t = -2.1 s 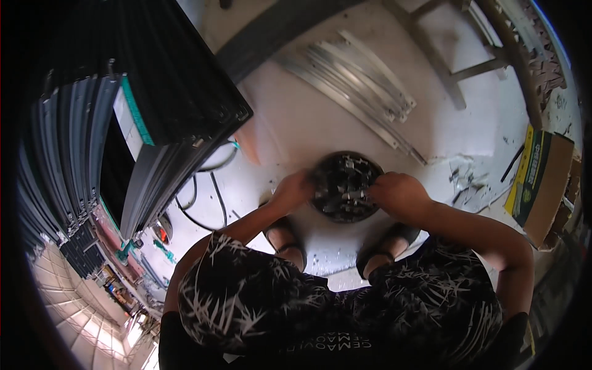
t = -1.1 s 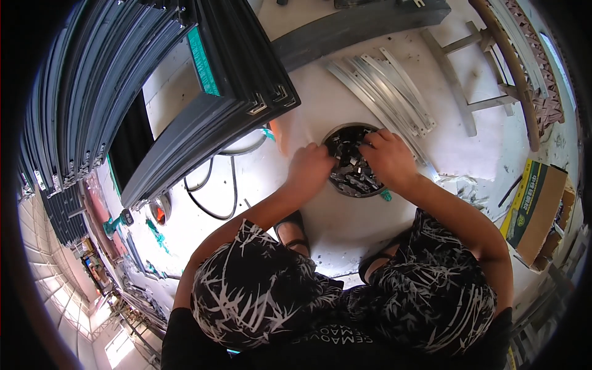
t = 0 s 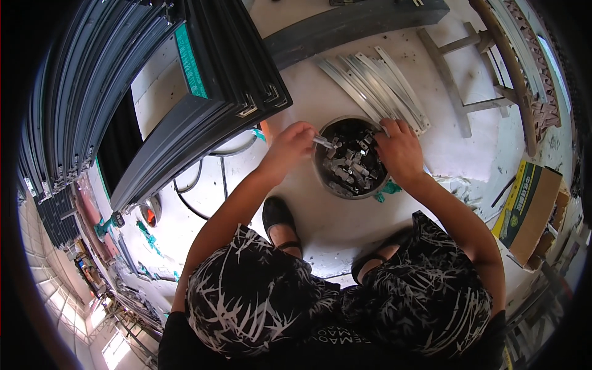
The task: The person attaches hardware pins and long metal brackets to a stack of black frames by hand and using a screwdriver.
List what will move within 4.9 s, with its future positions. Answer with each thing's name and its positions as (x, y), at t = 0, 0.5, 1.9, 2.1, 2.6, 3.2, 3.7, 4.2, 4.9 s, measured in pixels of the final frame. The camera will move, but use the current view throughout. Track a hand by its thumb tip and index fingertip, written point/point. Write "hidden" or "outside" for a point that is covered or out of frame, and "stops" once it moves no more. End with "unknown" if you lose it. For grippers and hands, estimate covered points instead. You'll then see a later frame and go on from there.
handful of small metal latches: (323, 142) hidden hidden (326, 153) (324, 150) (321, 147) (336, 138) (327, 153) (334, 149)
left hand: (312, 136)/(316, 135) (325, 159)/(324, 151) (332, 166)/(334, 158) (328, 162)/(326, 153) (335, 188)/(342, 178) (330, 150)/(330, 146) (325, 139)/(329, 138) (332, 159)/(332, 149) (342, 153)/(340, 143)
right hand: (381, 147)/(382, 143) (381, 152)/(382, 148) (374, 171)/(373, 164) (385, 156)/(378, 147) (373, 162)/(371, 155) (381, 157)/(382, 151) (377, 150)/(380, 147) (376, 134)/(377, 130) (380, 141)/(374, 135)

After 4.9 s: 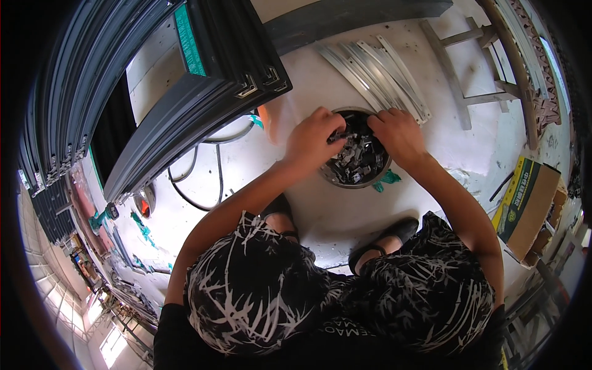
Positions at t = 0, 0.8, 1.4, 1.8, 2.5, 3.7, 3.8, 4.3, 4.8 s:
handful of small metal latches: (335, 136) (344, 137) (350, 138) (339, 130) (339, 105) stops
left hand: (343, 141)/(340, 130) (345, 152)/(345, 143) (349, 148)/(345, 145) (344, 136)/(343, 140) (335, 111)/(328, 102) (333, 122)/(325, 109) (331, 135)/(325, 123) (335, 179)/(336, 175) (343, 171)/(344, 167)
right hand: (381, 130)/(375, 124) (374, 108)/(381, 104) (374, 125)/(382, 119) (363, 126)/(366, 118) (363, 166)/(365, 160) (346, 169)/(349, 162) (351, 166)/(355, 159) (372, 115)/(377, 110) (372, 154)/(374, 149)

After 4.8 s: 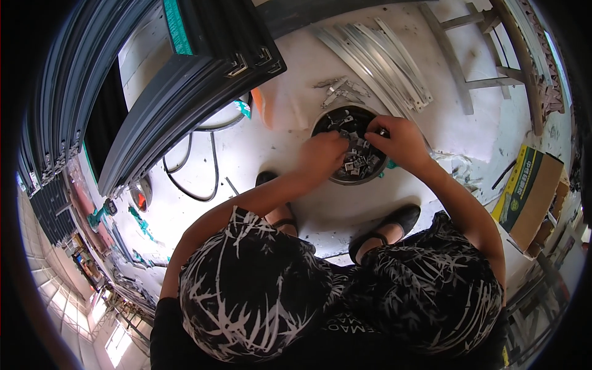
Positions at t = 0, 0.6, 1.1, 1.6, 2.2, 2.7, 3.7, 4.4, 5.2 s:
small metal latch: hidden hidden hidden hidden hidden hidden (302, 41) (245, 80) (236, 69)
left hand: (341, 156)/(342, 152) (336, 111)/(340, 115) (335, 154)/(337, 141) (342, 135)/(340, 125) (325, 174)/(328, 168) (341, 122)/(338, 116) (136, 51)/(140, 68) (139, 59)/(143, 75) (135, 60)/(138, 76)
right hand: (370, 138)/(373, 132) (375, 100)/(370, 102) (373, 107)/(369, 107) (368, 124)/(367, 121) (367, 122)/(358, 110) (349, 121)/(345, 121) (323, 55)/(334, 68) (261, 94)/(264, 118) (252, 78)/(249, 104)

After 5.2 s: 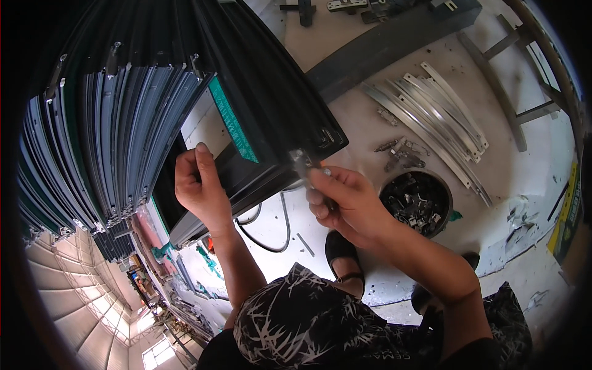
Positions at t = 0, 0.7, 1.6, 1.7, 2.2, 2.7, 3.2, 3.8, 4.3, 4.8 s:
small metal latch: hidden hidden hidden hidden hidden hidden (346, 177) (370, 154) (344, 170) (332, 153)
right hand: (319, 169)/(319, 192) (319, 177)/(315, 188) (330, 199)/(328, 195) (330, 199)/(328, 195) (333, 194)/(331, 193) (327, 191)/(323, 186) (326, 177)/(341, 157) (361, 161)/(355, 154) (341, 174)/(330, 171) (328, 155)/(328, 161)

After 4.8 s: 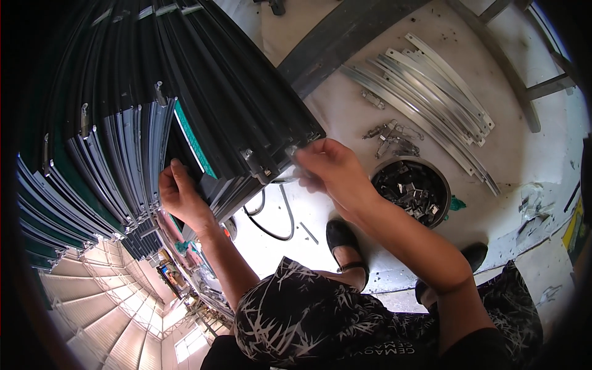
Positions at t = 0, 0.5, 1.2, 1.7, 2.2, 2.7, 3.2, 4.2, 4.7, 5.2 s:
small metal latch: (295, 154) (296, 149) (293, 146) (284, 133) stops
small metal latch: hidden hidden hidden hidden hidden hidden (320, 180) (309, 144) (314, 146) (316, 143)
left hand: (173, 162)/(185, 171) (174, 163)/(185, 170) (174, 162)/(185, 168) (177, 162)/(187, 168) (172, 175)/(186, 178) (288, 203)/(290, 186) (217, 242)/(214, 216) (178, 168)/(187, 155) (178, 165)/(198, 163) (184, 164)/(201, 165)
right hand: (300, 154)/(303, 158) (299, 143)/(312, 146) (306, 142)/(314, 140) (295, 155)/(305, 130) (316, 152)/(325, 145) (308, 226)/(304, 219) (328, 195)/(325, 188) (319, 150)/(314, 151) (325, 148)/(322, 154) (324, 143)/(326, 143)

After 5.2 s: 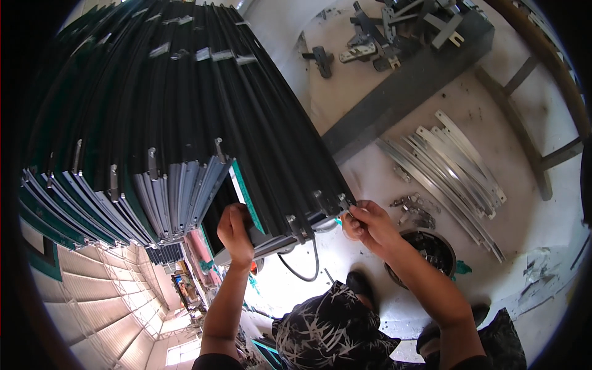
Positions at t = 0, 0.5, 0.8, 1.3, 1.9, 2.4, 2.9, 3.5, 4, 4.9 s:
round metal bowl of hardware: (421, 260) (421, 260) (421, 260) (421, 260) (421, 260) (412, 275) (411, 299) stops
small metal latch: (346, 205) (342, 206) (342, 207) (339, 199) (343, 191) hidden hidden hidden hidden hidden
bundle of long silver brackets: (446, 194) (446, 194) (446, 194) (446, 194) (446, 194) (446, 194) (446, 194) (437, 185) (441, 159) (401, 277)
left hand: (230, 208)/(245, 211) (229, 208)/(239, 206) (227, 209)/(240, 205) (228, 209)/(240, 205) (230, 204)/(242, 199) (229, 206)/(235, 197) (229, 201)/(236, 191) (219, 236)/(223, 223) (416, 276)/(421, 242) (407, 255)/(428, 245)
right hand: (353, 206)/(354, 205) (352, 208)/(352, 207) (352, 211)/(351, 210) (346, 204)/(349, 204) (381, 210)/(391, 200) (417, 248)/(415, 244) (493, 257)/(497, 246) (466, 229)/(471, 213) (453, 251)/(463, 249) (412, 273)/(409, 272)

